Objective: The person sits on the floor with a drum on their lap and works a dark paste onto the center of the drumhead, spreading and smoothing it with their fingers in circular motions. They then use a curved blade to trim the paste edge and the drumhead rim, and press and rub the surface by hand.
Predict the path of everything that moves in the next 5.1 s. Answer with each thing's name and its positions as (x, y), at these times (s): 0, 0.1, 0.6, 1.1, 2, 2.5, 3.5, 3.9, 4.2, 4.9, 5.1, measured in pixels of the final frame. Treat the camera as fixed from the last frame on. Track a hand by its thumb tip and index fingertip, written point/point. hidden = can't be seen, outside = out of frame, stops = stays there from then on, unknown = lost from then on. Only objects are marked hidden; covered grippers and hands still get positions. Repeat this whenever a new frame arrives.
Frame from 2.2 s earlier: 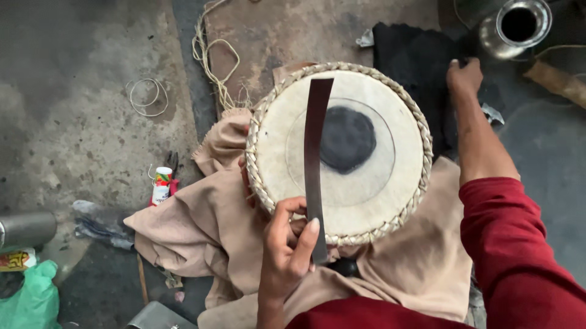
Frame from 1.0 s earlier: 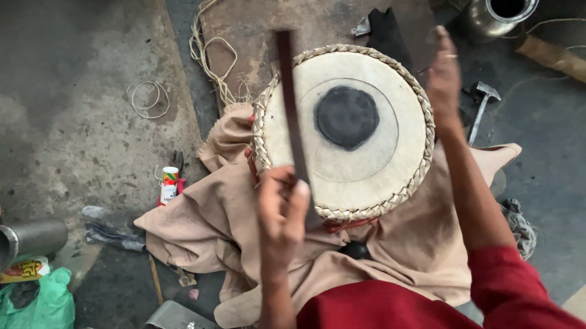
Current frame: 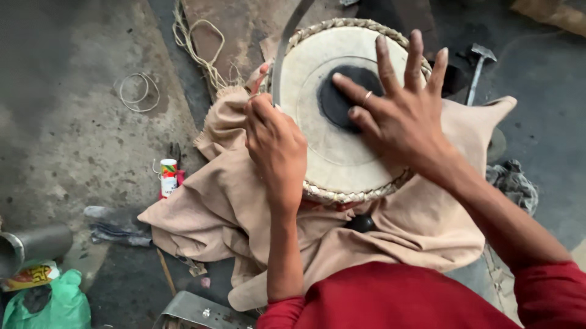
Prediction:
left hand: (275, 110)/(270, 100) (275, 111)/(270, 101) (277, 111)/(271, 105) (275, 119)/(269, 110) (279, 122)/(271, 114) (283, 126)/(273, 118) stops
right hand: (356, 130)/(344, 94) (367, 124)/(360, 86) (360, 149)/(340, 113) (370, 156)/(353, 118) (344, 154)/(348, 113) (341, 150)/(341, 112) (342, 153)/(345, 112) (359, 127)/(362, 92) (348, 160)/(358, 120) (344, 160)/(356, 116) (344, 135)/(347, 95)

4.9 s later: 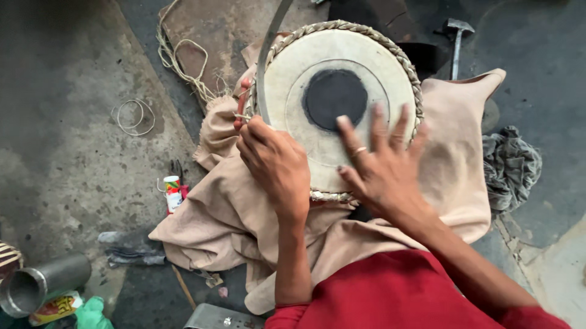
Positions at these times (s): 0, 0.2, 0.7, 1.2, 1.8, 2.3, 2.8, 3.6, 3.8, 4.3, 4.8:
tabla drum with braided rim: (337, 110) (338, 110) (339, 109) (339, 119) (335, 104) (337, 113) (340, 113) (322, 95) (311, 88) stops
curved metal blade: (262, 68) (262, 67) (263, 67) (261, 85) (256, 81) (263, 86) (267, 89) (250, 64) (238, 59) (314, 74) (419, 95)
left hand: (273, 129)/(263, 123) (275, 129)/(263, 121) (275, 130)/(264, 122) (276, 148)/(263, 137) (272, 142)/(262, 131) (277, 144)/(267, 136) (278, 144)/(269, 136) (260, 110)/(249, 105) (248, 101)/(239, 97) (233, 97)/(217, 80) (339, 166)/(331, 148)
right hand: (339, 151)/(344, 106) (336, 127)/(333, 88) (334, 123)/(332, 85) (380, 191)/(370, 162) (386, 198)/(374, 146) (369, 165)/(343, 133) (373, 153)/(341, 129) (326, 115)/(309, 81) (343, 84)/(336, 43) (401, 51)/(340, 63) (409, 128)/(357, 92)

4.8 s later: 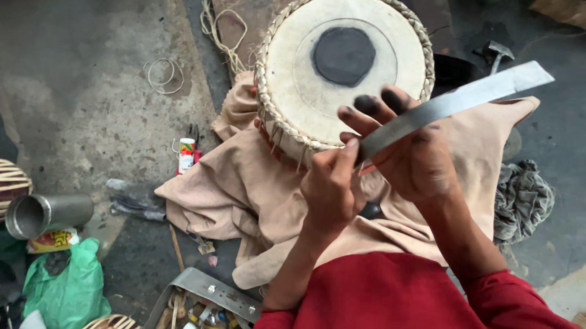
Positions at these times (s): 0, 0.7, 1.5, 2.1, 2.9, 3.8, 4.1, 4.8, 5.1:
tabla drum with braided rim: (344, 75) (344, 75) (344, 75) (344, 75) (344, 75) (344, 75) (344, 75) (341, 79) (318, 68)
curved metal blade: (449, 103) (420, 117) (416, 124) (418, 124) (417, 135) (323, 153) (208, 101) (223, 116) (231, 124)
left hand: (353, 160)/(350, 139) (363, 185)/(346, 172) (356, 182)/(342, 173) (357, 181)/(344, 175) (364, 185)/(344, 173) (290, 197)/(280, 191) (208, 132)/(211, 140) (229, 64)/(214, 48) (371, 81)/(362, 29)
right hand: (432, 132)/(388, 88) (419, 153)/(377, 131) (409, 155)/(372, 135) (408, 156)/(375, 136) (415, 160)/(465, 116) (471, 48)/(457, 40) (459, 37)/(452, 45) (428, 59)/(419, 35) (404, 58)/(395, 34)

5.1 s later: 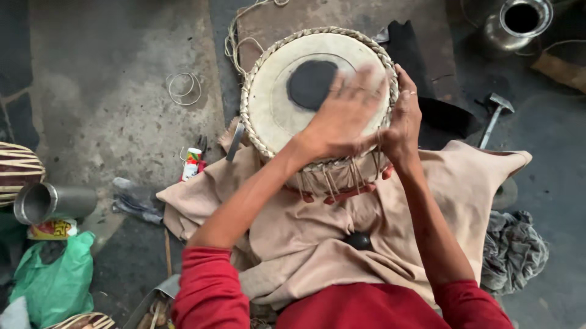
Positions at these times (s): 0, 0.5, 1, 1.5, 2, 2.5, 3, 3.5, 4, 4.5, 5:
tabla drum with braided rim: (319, 102) (325, 101) (338, 126) (361, 142) (357, 137) (338, 132) (339, 130) (345, 128) (344, 126) stops
left hand: (374, 116)/(371, 68) (340, 55)/(325, 43) (360, 65)/(348, 22) (420, 164)/(436, 109) (412, 153)/(426, 100) (397, 180)/(382, 131) (380, 137)/(342, 93) (419, 172)/(382, 118) (401, 182)/(357, 135) (392, 163)/(345, 116) (402, 149)/(363, 104)
right hand: (407, 99)/(402, 76) (398, 94)/(394, 68) (407, 150)/(417, 131) (470, 154)/(454, 144) (412, 69)/(392, 63) (405, 65)/(386, 65) (407, 69)/(394, 64) (409, 75)/(398, 66) (414, 72)/(403, 67) (414, 70)/(401, 67) (409, 73)/(401, 67)

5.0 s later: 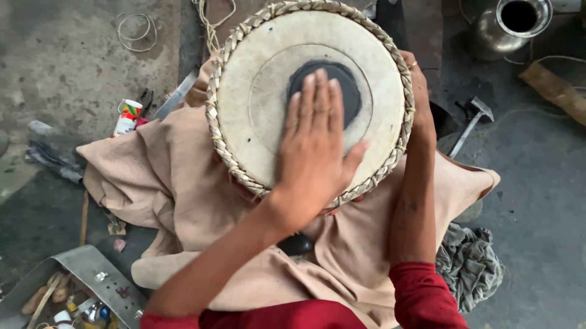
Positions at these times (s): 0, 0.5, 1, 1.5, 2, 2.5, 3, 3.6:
tabla drum with braided rim: (309, 106) (312, 106) (312, 108) (320, 107) (314, 102) (311, 98) (311, 102) (321, 94)
smooth black stone: (296, 244) (296, 244) (296, 244) (296, 244) (296, 244) (299, 252) (300, 256) (360, 145)
left hand: (366, 142)/(331, 83) (387, 147)/(351, 82) (387, 160)/(356, 92) (347, 228)/(311, 156) (322, 204)/(322, 125) (327, 245)/(335, 201) (307, 266)/(301, 240) (353, 168)/(366, 121)
right hand: (394, 67)/(386, 59) (394, 68)/(386, 60) (404, 71)/(388, 62) (407, 66)/(394, 59) (396, 72)/(389, 60) (398, 72)/(386, 62) (398, 73)/(386, 61) (425, 133)/(430, 111)

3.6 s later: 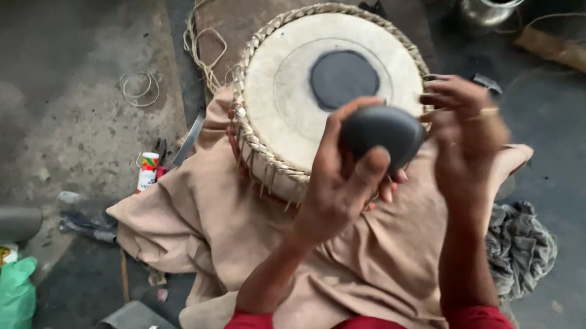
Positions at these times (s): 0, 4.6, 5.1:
tabla drum with braided rim: (331, 99) (352, 106) (359, 104)
left hand: (383, 160)/(379, 115) (315, 158)/(306, 124) (334, 160)/(311, 128)

